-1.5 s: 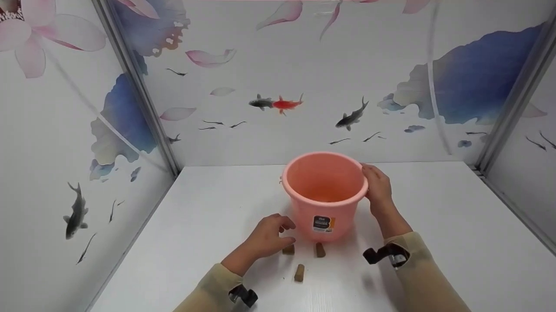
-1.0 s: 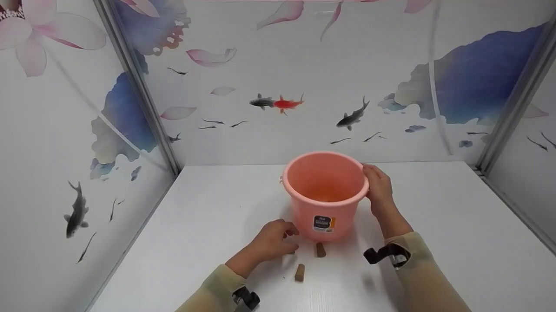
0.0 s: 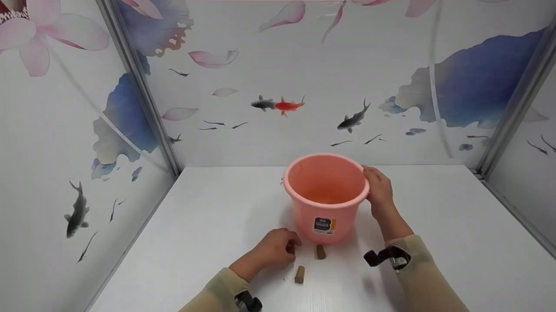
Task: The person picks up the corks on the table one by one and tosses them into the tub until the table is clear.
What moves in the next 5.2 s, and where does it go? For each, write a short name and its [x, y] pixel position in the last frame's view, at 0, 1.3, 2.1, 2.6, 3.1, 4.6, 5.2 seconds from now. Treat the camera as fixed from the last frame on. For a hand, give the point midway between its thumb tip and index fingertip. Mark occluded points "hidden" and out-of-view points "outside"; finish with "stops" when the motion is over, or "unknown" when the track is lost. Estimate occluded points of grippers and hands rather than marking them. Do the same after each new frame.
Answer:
brown cork: [290, 249] [291, 250] [281, 233] [277, 222] [269, 205] [280, 163] [299, 148]
left hand: [300, 252] [300, 254] [292, 236] [289, 225] [282, 208] [291, 167] [310, 153]

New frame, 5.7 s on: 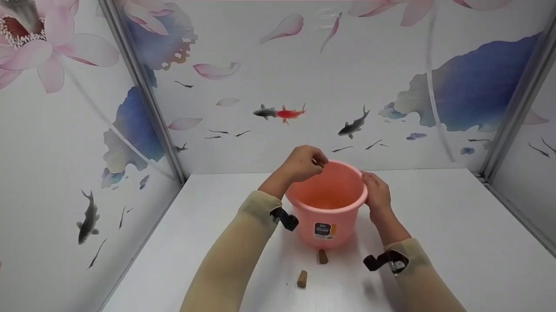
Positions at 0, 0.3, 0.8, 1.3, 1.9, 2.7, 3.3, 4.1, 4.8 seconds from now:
brown cork: [317, 162] [323, 168] [327, 204] hidden hidden hidden hidden hidden hidden
left hand: [329, 167] [333, 172] [333, 177] [326, 175] [316, 185] [317, 218] [315, 245] [317, 263] [317, 273]

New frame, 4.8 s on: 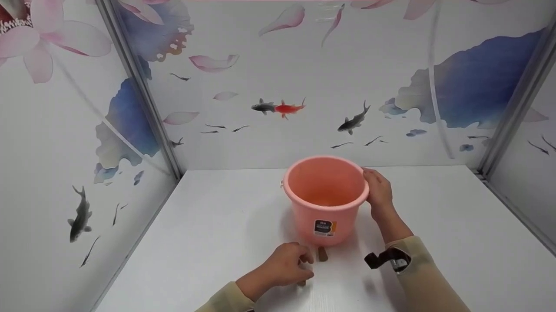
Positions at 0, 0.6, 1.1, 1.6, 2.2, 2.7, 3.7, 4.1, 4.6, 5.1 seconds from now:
brown cork: [301, 281] [302, 276] [303, 272] [299, 275] [299, 274] [299, 274] [297, 260] [293, 253] [288, 242] [280, 221]
left hand: [317, 271] [315, 274] [314, 278] [306, 280] [305, 281] [306, 280] [305, 264] [302, 256] [297, 245] [290, 220]

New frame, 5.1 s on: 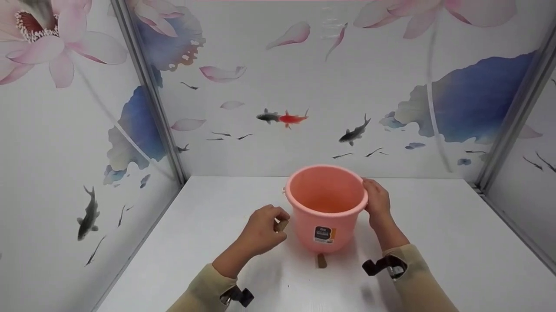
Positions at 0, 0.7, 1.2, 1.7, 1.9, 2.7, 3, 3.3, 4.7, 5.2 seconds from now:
brown cork: [281, 225] [286, 196] [293, 176] [308, 170] [311, 168] [315, 168] [318, 170] hidden hidden hidden
left hand: [291, 226] [296, 196] [301, 176] [315, 171] [320, 168] [324, 169] [327, 171] [327, 176] [300, 184] [307, 203]

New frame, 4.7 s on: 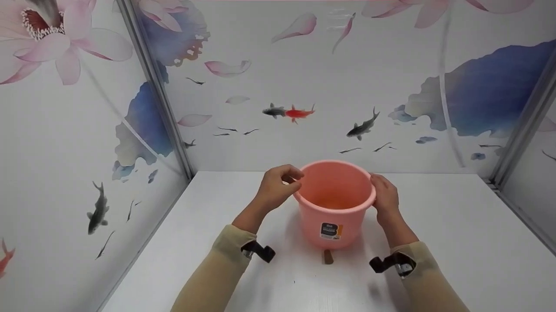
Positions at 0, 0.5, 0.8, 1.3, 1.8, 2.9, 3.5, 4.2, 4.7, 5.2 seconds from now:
brown cork: [328, 257] [328, 257] [328, 257] [328, 257] [328, 257] [328, 257] [328, 257] [325, 261] [324, 267] [325, 270]
left hand: [306, 180] [313, 199] [314, 207] [322, 229] [331, 241] [333, 258] [338, 266] [334, 272] [329, 277] [329, 281]

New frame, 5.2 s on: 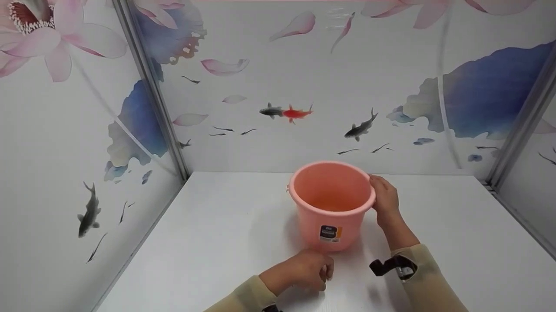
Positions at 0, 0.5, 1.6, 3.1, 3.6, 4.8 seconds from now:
brown cork: [323, 273] [323, 273] [321, 257] [319, 237] [316, 221] [321, 176]
left hand: [328, 284] [326, 284] [328, 267] [331, 242] [324, 226] [330, 179]

